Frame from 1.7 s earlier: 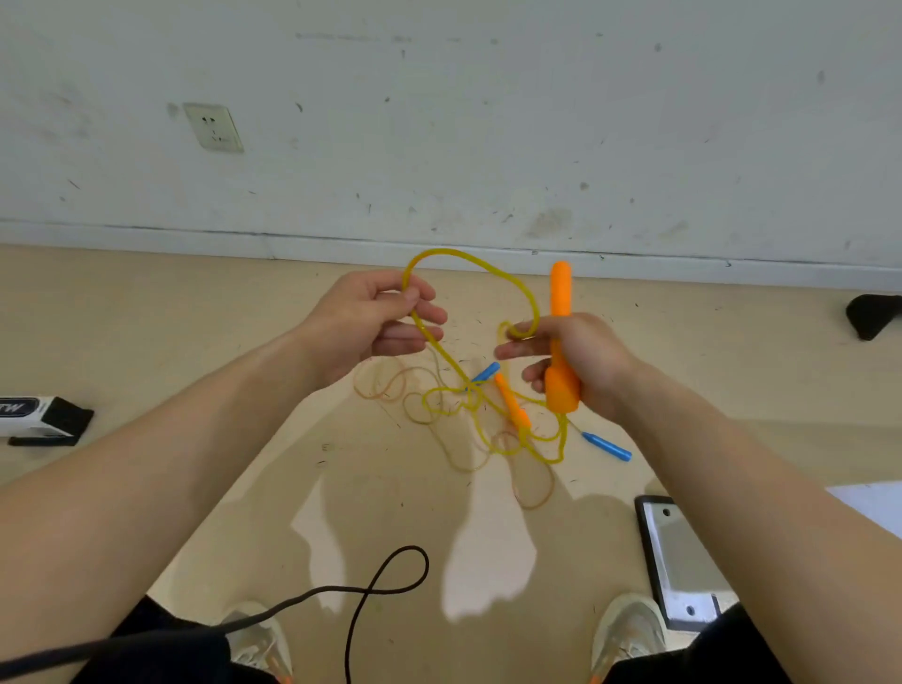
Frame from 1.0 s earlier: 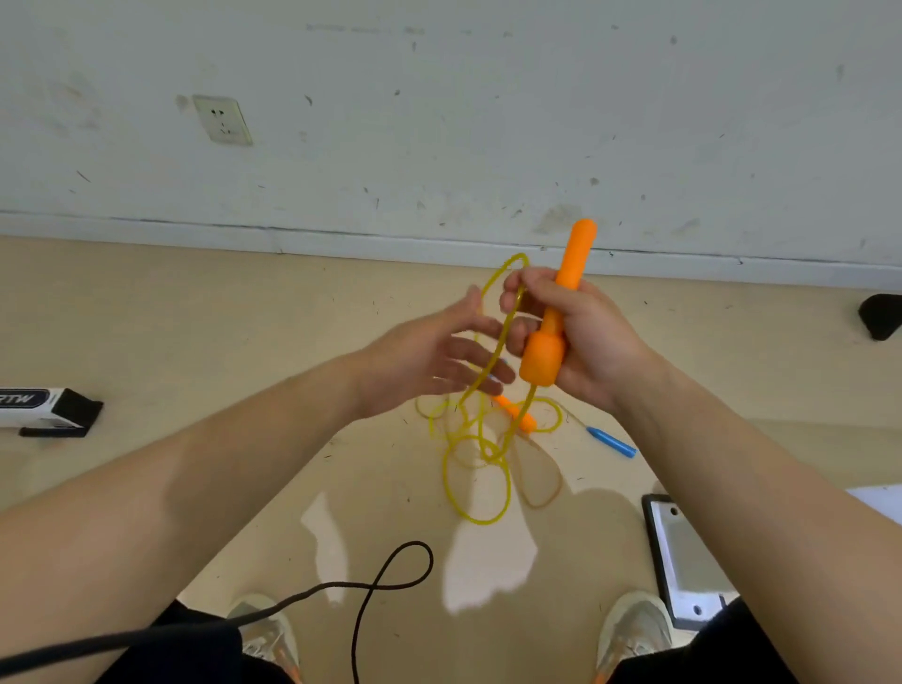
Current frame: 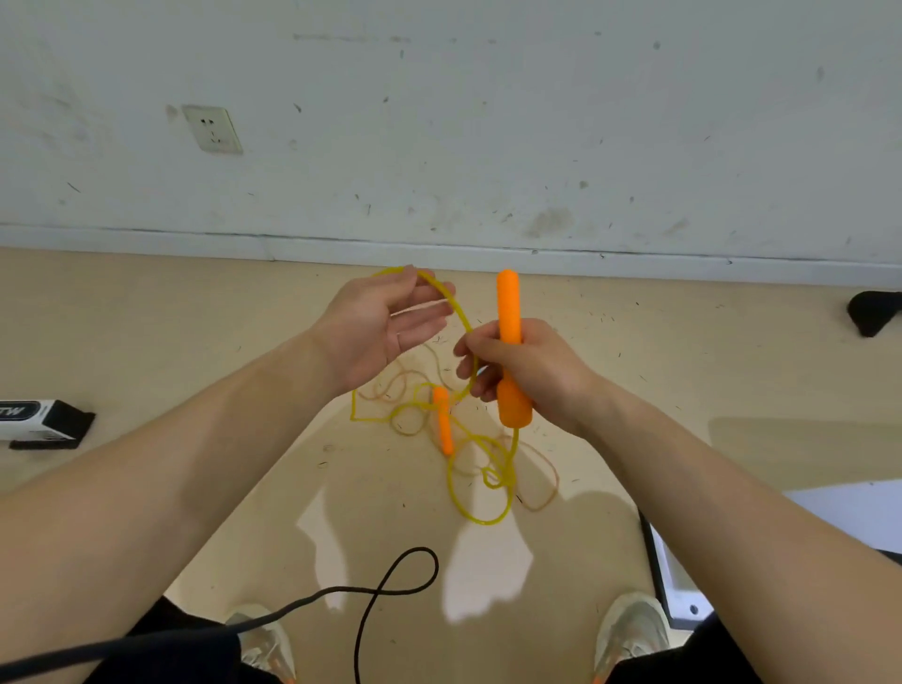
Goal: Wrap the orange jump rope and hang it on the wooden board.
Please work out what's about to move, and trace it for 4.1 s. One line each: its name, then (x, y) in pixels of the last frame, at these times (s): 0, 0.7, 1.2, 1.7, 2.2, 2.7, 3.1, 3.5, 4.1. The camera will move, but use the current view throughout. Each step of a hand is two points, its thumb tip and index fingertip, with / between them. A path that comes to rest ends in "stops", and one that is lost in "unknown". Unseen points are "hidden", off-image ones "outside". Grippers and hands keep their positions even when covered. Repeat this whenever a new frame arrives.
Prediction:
yellow jump rope with orange handles: (513, 403) (574, 344) (521, 412) (532, 366) (545, 367) (430, 361) (430, 366) (435, 383) (431, 431)
left hand: (414, 268)/(440, 284) (443, 355)/(448, 372) (396, 249)/(412, 254) (483, 349)/(498, 424) (462, 377)/(475, 375) (429, 325)/(456, 337) (406, 314)/(445, 329) (463, 343)/(471, 349) (473, 414)/(479, 422)
right hand: (469, 342)/(460, 358) (580, 260)/(549, 277) (463, 356)/(453, 376) (511, 281)/(499, 306) (550, 290)/(540, 332) (473, 347)/(466, 310) (475, 397)/(415, 356) (502, 355)/(485, 345) (504, 352)/(489, 354)

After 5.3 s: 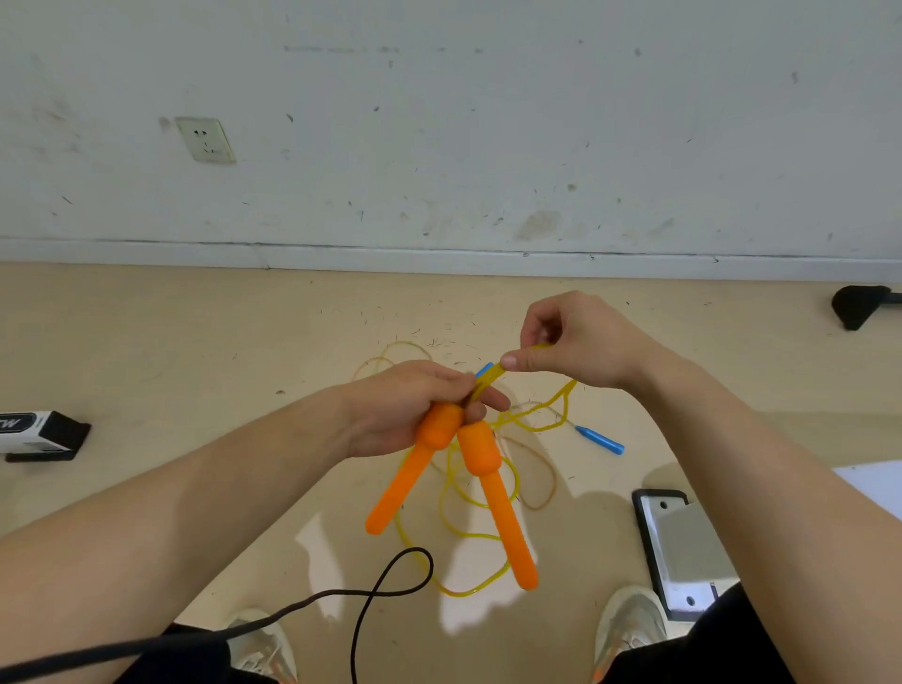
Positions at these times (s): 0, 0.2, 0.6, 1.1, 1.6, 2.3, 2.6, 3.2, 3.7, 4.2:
yellow jump rope with orange handles: (468, 440) (465, 443) (477, 440) (453, 381) (442, 358) (439, 355) (462, 357) (447, 325) (456, 330) (416, 325)
left hand: (479, 384)/(504, 410) (476, 389)/(501, 409) (483, 392)/(500, 404) (432, 328)/(454, 336) (441, 325)/(452, 315) (444, 315)/(460, 295) (451, 318)/(468, 292) (451, 297)/(436, 286) (444, 304)/(435, 281) (409, 281)/(420, 271)
right hand: (498, 364)/(530, 357) (493, 354)/(528, 366) (509, 327)/(514, 325) (484, 348)/(481, 380) (466, 357)/(473, 384) (465, 344)/(450, 359) (451, 322)/(436, 358) (431, 366)/(420, 371) (430, 380)/(421, 363) (484, 359)/(462, 394)

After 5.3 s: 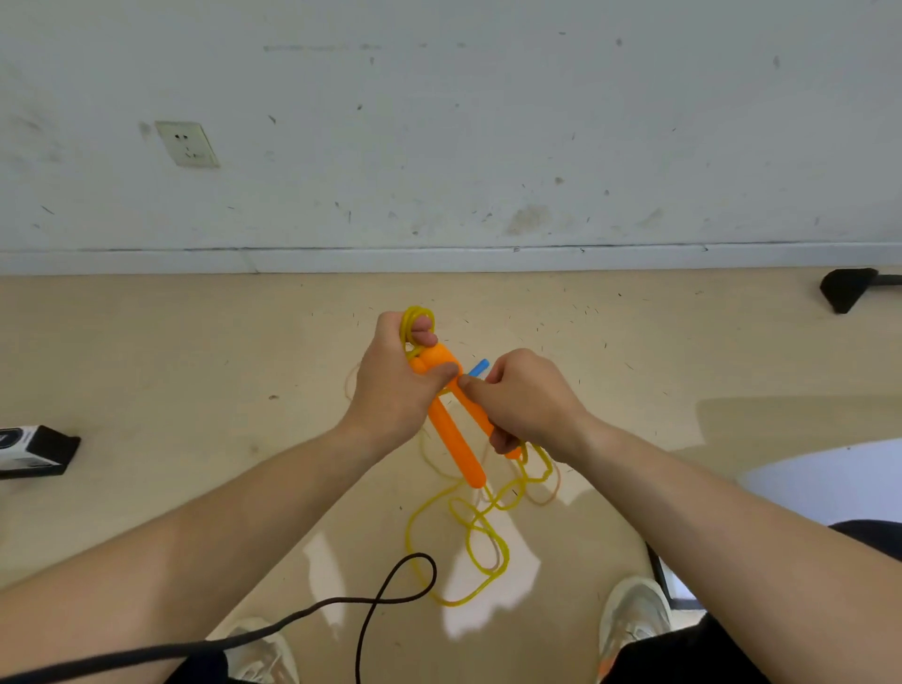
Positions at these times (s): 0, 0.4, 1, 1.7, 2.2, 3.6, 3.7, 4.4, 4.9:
yellow jump rope with orange handles: (443, 381) (424, 331) (430, 332) (434, 355) (431, 374) (409, 306) (421, 318) (412, 360) (415, 318)
left hand: (454, 366)/(427, 321) (411, 310)/(379, 280) (422, 311)/(364, 294) (443, 340)/(422, 301) (440, 361)/(428, 292) (406, 282)/(355, 265) (417, 292)/(376, 269) (424, 345)/(400, 267) (411, 297)/(349, 259)
right hand: (466, 375)/(489, 416) (431, 371)/(404, 341) (411, 401)/(399, 333) (452, 385)/(473, 400) (480, 340)/(474, 377) (423, 377)/(442, 435) (432, 376)/(460, 418) (473, 343)/(453, 367) (433, 354)/(407, 342)

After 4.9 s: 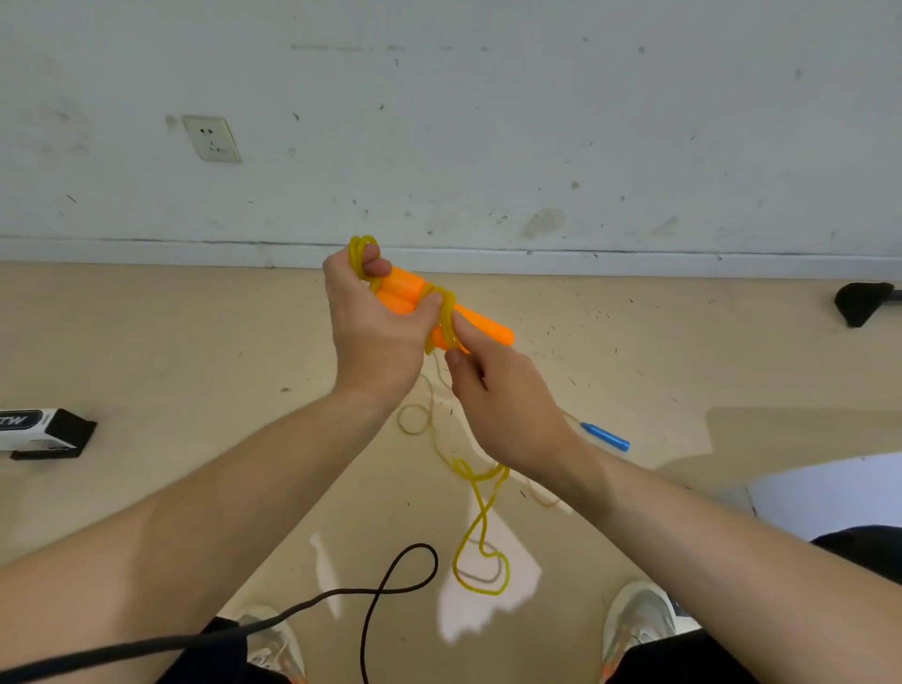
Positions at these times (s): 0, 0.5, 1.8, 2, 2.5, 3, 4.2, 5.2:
yellow jump rope with orange handles: (440, 313) (454, 316) (448, 350) (441, 319) (446, 322) (451, 326) (452, 346) (450, 340)
left hand: (435, 292)/(377, 253) (456, 303)/(390, 266) (459, 340)/(430, 262) (448, 315)/(411, 236) (440, 297)/(370, 252) (453, 299)/(380, 266) (454, 316)/(416, 285) (452, 329)/(417, 263)
right hand: (456, 348)/(431, 336) (459, 367)/(451, 307) (501, 349)/(499, 377) (487, 333)/(459, 342) (462, 349)/(439, 314) (471, 346)/(445, 334) (459, 396)/(496, 399) (474, 361)/(456, 372)

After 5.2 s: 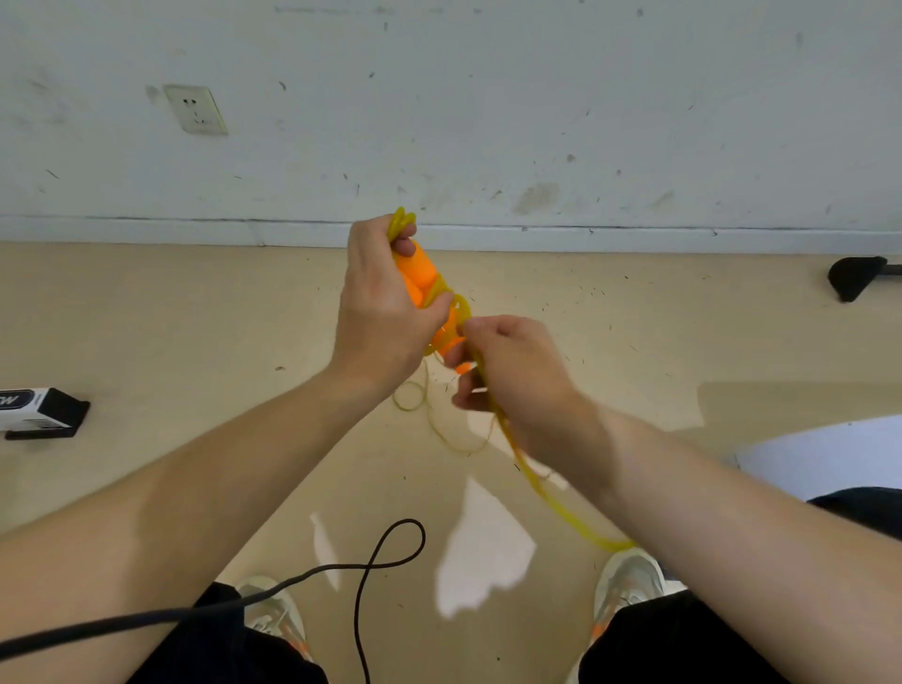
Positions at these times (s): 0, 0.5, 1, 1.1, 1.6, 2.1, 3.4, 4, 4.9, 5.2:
yellow jump rope with orange handles: (443, 307) (438, 296) (441, 308) (445, 316) (448, 330) (421, 305) (428, 328) (419, 332) (433, 306) (433, 319)
left hand: (445, 297)/(408, 228) (423, 259)/(362, 231) (431, 270)/(386, 259) (439, 280)/(400, 259) (453, 298)/(419, 246) (410, 266)/(364, 241) (415, 289)/(351, 255) (401, 288)/(335, 274) (415, 273)/(349, 270) (415, 284)/(346, 276)
right hand: (467, 328)/(449, 339) (429, 355)/(416, 352) (455, 353)/(496, 380) (474, 366)/(500, 375) (488, 335)/(514, 355) (506, 315)/(496, 335) (483, 335)/(502, 361) (477, 327)/(493, 345) (496, 294)/(488, 318) (487, 310)/(493, 336)

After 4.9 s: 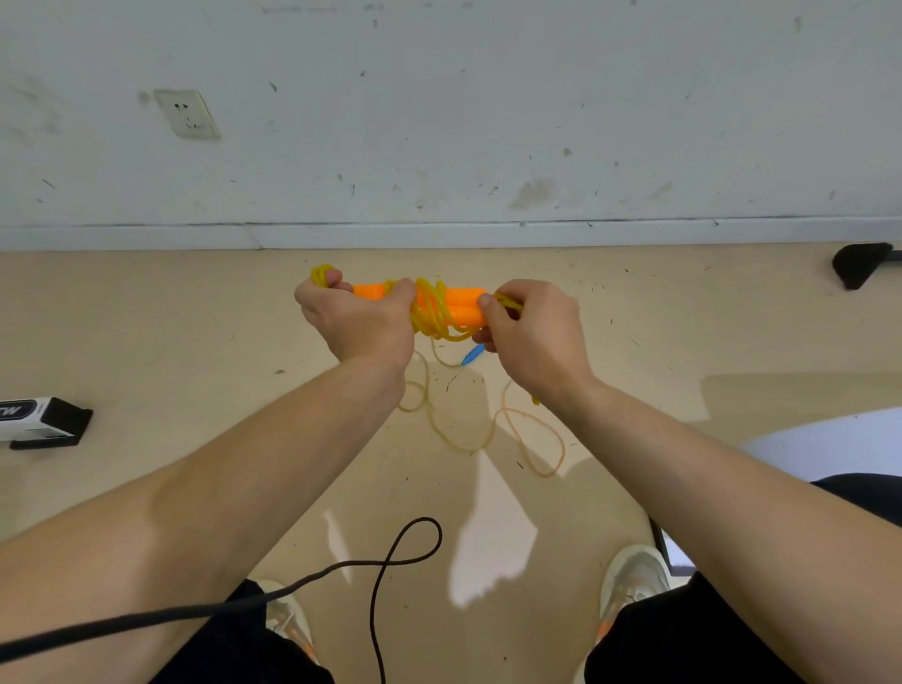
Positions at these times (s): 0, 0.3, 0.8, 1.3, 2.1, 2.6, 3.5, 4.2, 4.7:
yellow jump rope with orange handles: (427, 307) (427, 321) (443, 308) (445, 348) (455, 356) (462, 364) (505, 358) (511, 366) (523, 379)
left hand: (408, 275)/(341, 274) (408, 286)/(338, 279) (424, 275)/(362, 282) (431, 307)/(370, 294) (458, 325)/(421, 278) (480, 324)/(436, 279) (446, 289)/(469, 292) (433, 276)/(467, 279) (433, 304)/(471, 322)
right hand: (491, 294)/(483, 319) (482, 310)/(488, 336) (499, 284)/(502, 302) (480, 341)/(491, 356) (483, 332)/(481, 333) (472, 325)/(466, 347) (487, 253)/(512, 316) (495, 285)/(523, 320) (482, 312)/(526, 342)

